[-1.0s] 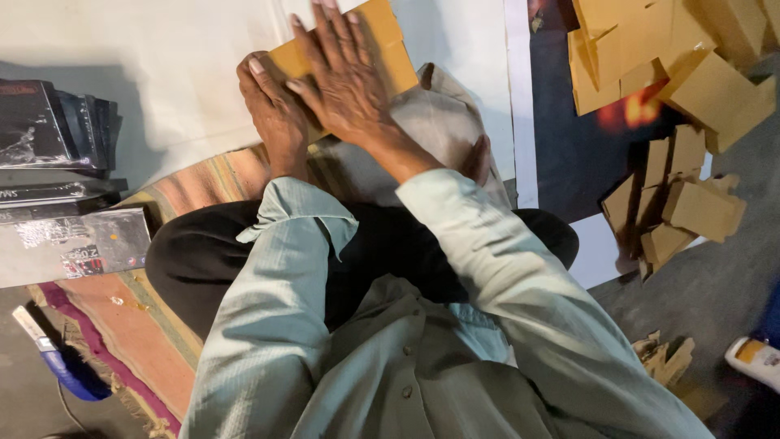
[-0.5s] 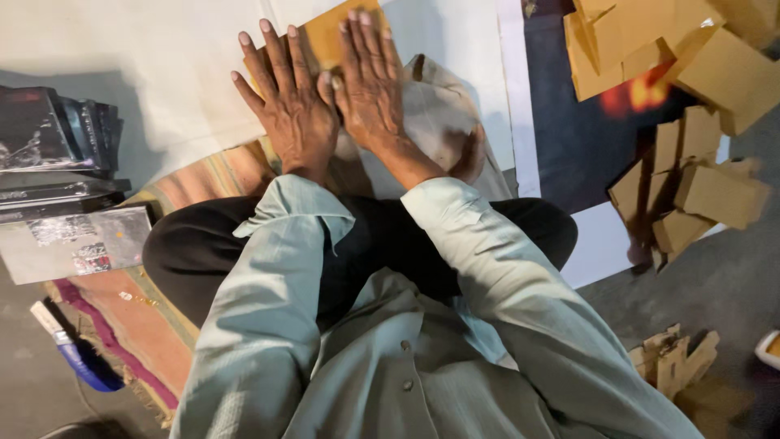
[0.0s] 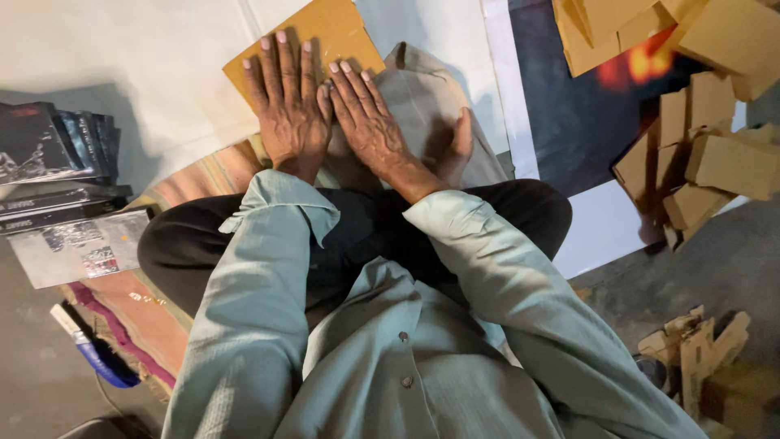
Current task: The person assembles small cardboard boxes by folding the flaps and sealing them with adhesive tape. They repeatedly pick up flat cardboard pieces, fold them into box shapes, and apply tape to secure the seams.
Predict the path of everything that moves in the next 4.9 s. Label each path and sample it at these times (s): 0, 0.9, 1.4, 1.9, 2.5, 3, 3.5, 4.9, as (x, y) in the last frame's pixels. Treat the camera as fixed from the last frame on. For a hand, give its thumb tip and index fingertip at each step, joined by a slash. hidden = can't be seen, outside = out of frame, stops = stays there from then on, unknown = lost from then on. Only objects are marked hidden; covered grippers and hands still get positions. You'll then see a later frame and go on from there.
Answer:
small brown cardboard box: (305, 61) (303, 60) (313, 56) (308, 56) (332, 55) (346, 86) (330, 132) hidden
left hand: (325, 80)/(301, 36) (315, 120)/(244, 63) (271, 100)/(247, 58) (325, 123)/(257, 50) (330, 119)/(265, 42) (321, 143)/(311, 109) (334, 189)/(310, 167) outside
right hand: (345, 115)/(329, 82) (360, 88)/(318, 26) (326, 104)/(276, 59) (370, 73)/outside (398, 112)/(394, 91) (408, 144)/(409, 115) (399, 160)/(405, 126) (486, 177)/(508, 155)

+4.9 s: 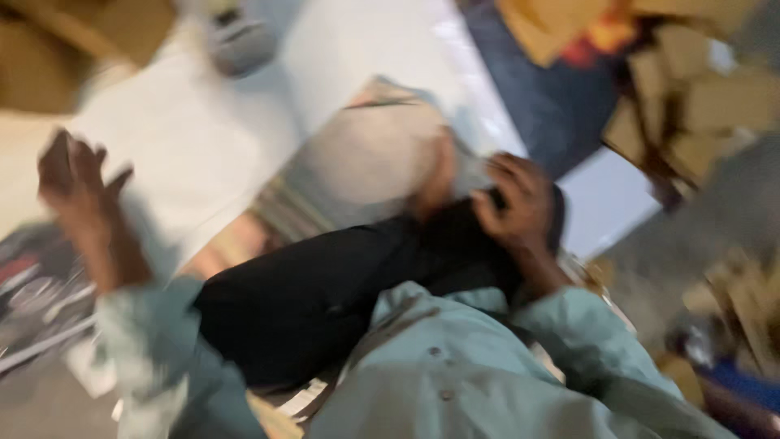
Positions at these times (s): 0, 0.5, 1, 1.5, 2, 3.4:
left hand: (23, 140)/(1, 146) (372, 224)/(347, 228) (360, 233)/(342, 235) (365, 236)/(351, 238) (373, 235)/(360, 236) (368, 229)/(353, 237)
right hand: (478, 194)/(491, 168) (520, 183)/(525, 166) (541, 174)/(542, 165) (562, 163)/(574, 148) (558, 169)/(576, 146) (539, 186)/(542, 177)

